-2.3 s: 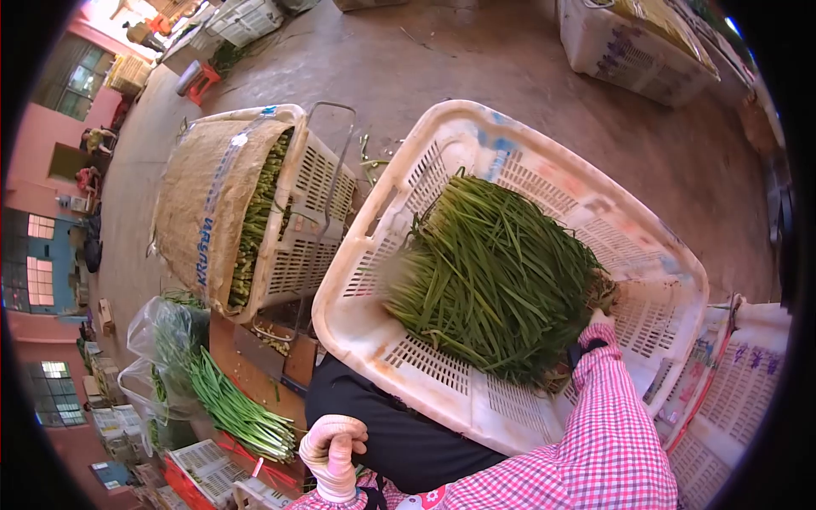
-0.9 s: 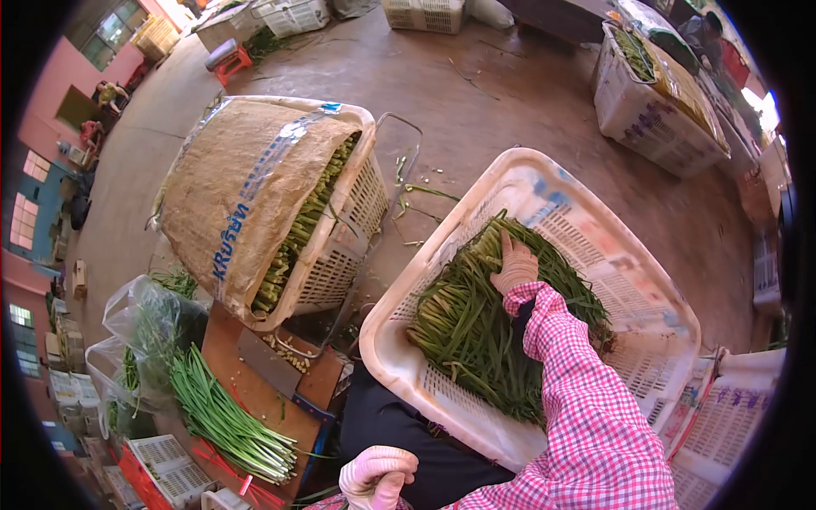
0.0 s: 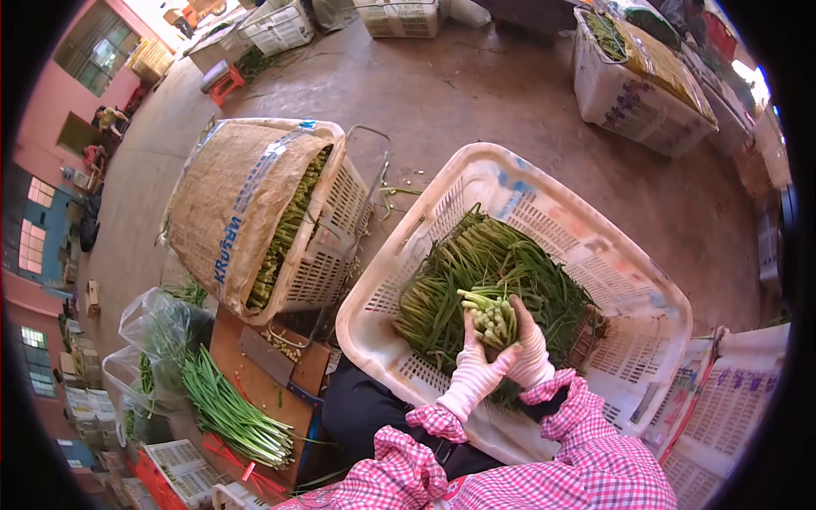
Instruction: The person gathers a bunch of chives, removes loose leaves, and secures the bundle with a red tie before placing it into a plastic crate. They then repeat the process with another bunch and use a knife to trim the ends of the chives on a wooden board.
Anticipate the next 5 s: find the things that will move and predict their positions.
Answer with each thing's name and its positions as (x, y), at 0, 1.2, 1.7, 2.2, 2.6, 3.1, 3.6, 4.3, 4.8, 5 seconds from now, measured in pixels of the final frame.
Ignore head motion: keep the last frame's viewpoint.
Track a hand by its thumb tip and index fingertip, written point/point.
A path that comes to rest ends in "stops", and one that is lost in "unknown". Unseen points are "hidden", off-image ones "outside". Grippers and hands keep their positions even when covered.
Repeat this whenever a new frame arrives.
bunch of green chives: (493, 325) (474, 372) (465, 382) (451, 397) (317, 433) (238, 466) (191, 460) outside (125, 408) (174, 414)
left hand: (516, 349)/(463, 309) (478, 348)/(464, 327) (454, 358)/(440, 343) (429, 380)/(412, 363) (184, 461)/(173, 433) (165, 445)/(168, 423) (143, 480)/(137, 463) outside (207, 463)/(175, 424) (210, 432)/(204, 411)
right hand: (516, 308)/(495, 302) (477, 362)/(451, 309) (479, 331)/(476, 316) (458, 348)/(462, 332) (519, 330)/(524, 311) (315, 494)/(239, 470) outside (271, 462)/(251, 459) (160, 455)/(146, 430) (185, 456)/(161, 408)

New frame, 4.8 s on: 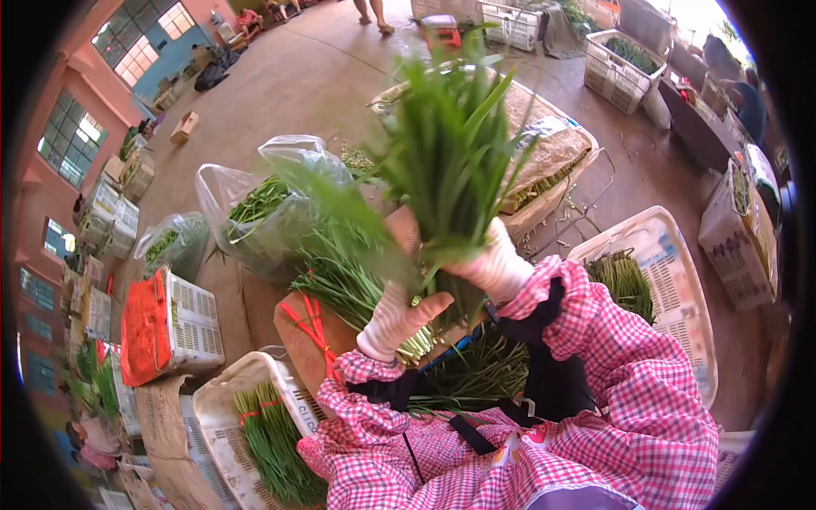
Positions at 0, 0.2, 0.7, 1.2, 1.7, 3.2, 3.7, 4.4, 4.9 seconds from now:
bunch of green chives: (449, 178) (412, 237) (371, 265) (364, 460) (367, 490) (333, 501) (330, 473) (327, 439) (350, 436)
left hand: (440, 304)/(418, 246) (433, 279)/(426, 258) (424, 307)/(397, 259) (304, 469)/(309, 444) outside/(303, 501) outside unknown
right hand: (436, 257)/(427, 221) (434, 281)/(418, 219) (412, 302)/(395, 288) (430, 408)/(414, 379) (434, 449)/(430, 441) (412, 472)/(397, 459) unknown

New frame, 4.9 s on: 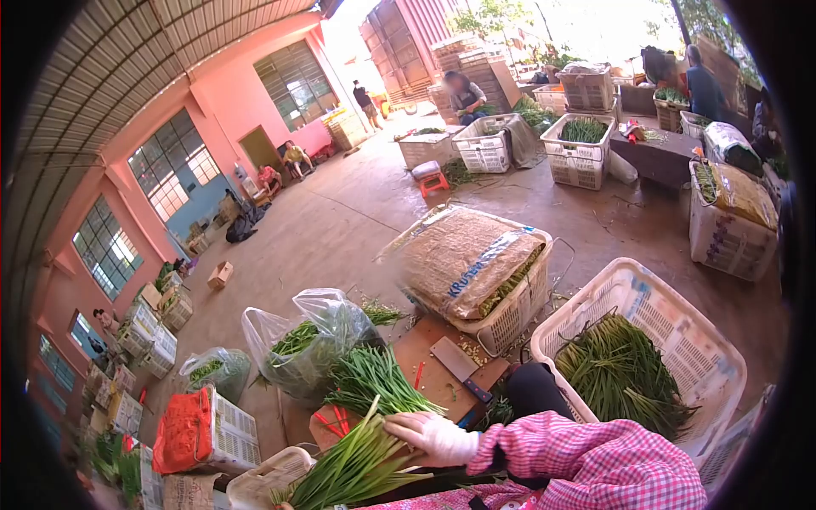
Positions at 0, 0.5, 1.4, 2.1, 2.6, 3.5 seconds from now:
bunch of green chives: (351, 465) (378, 453) (356, 455) (361, 454) (341, 473) (341, 470)
left hand: (288, 508)/(288, 497) (323, 493)/(315, 486) (288, 497)/(290, 480) (294, 485)/(296, 470) (279, 481)/(285, 474) (270, 500)/(273, 488)
right hand: (409, 457)/(388, 421) (402, 419)/(393, 382) (457, 437)/(447, 421) (428, 453)/(418, 442) (477, 414)/(472, 411) (425, 465)/(419, 471)

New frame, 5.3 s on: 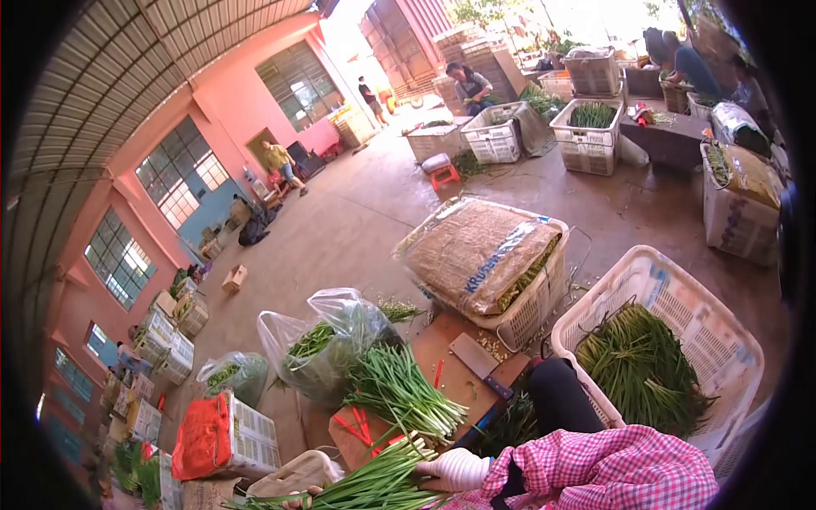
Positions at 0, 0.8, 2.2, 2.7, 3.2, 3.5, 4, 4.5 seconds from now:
bunch of green chives: (357, 484) (349, 497) hidden (373, 495) (380, 482) (370, 497) outside (372, 502)
single chive stalk: hidden hidden hidden (444, 333) (370, 460) (391, 467) (385, 373) hidden
right hand: (422, 485)/(415, 474) (520, 457)/(507, 447) unknown

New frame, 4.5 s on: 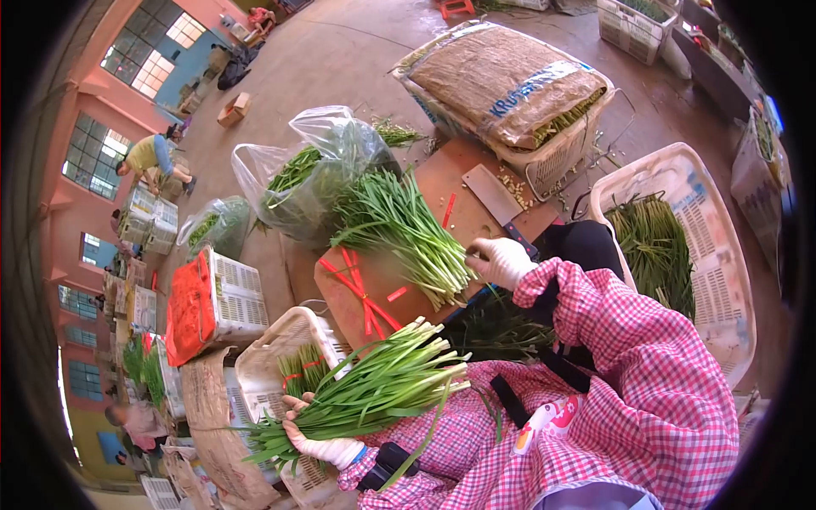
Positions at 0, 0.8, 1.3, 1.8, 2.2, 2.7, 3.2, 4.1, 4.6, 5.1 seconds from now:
bunch of green chives: (370, 389) (345, 394) (353, 397) (361, 397) (346, 405) (328, 417) (349, 423) (328, 409) (343, 413) (331, 401)
left hand: (284, 418)/(288, 415) (272, 441)/(278, 438) (273, 447)/(279, 440) (282, 434)/(291, 427) (274, 434)/(284, 426) (251, 457)/(252, 447) (269, 457)/(271, 453) (250, 453)/(256, 448) (260, 453)/(265, 448) (258, 443)/(264, 431)
right hand: (467, 268)/(470, 257) (539, 386)/(535, 368) (436, 365)/(430, 353) (436, 365)/(424, 348) (443, 368)/(431, 357) (503, 348)/(492, 334) (424, 372)/(416, 363) (534, 343)/(527, 331) (457, 389)/(445, 375) (479, 377)/(476, 368)

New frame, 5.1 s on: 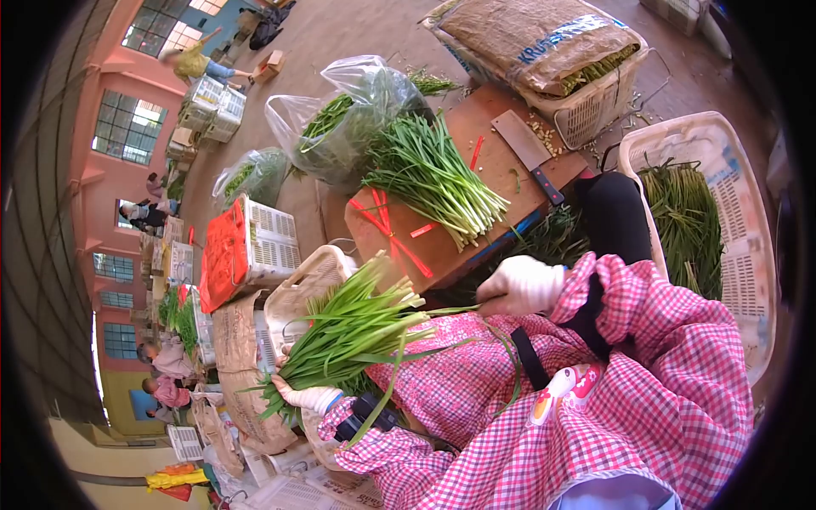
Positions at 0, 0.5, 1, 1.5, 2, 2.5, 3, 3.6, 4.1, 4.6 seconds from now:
bunch of green chives: (347, 334) (357, 325) (357, 322) (365, 318) (390, 309) (389, 315) (345, 319) (346, 314) (345, 331) (352, 339)
left hand: (272, 373)/(279, 361) (283, 369)/(294, 352) (289, 365)/(298, 352) (305, 367)/(313, 355) (321, 359)/(329, 346) (303, 332)/(316, 322) (278, 358)/(284, 347) (278, 365)/(286, 351) (269, 379)/(281, 368) (272, 368)/(285, 366)
right hand: (489, 315)/(488, 307) (458, 310)/(439, 277) (531, 316)/(519, 298) (439, 329)/(437, 324) (458, 292)/(448, 292) (532, 326)/(522, 323) (497, 319)/(483, 299) (453, 333)/(453, 343) (539, 311)/(537, 300) (433, 308)/(429, 291)

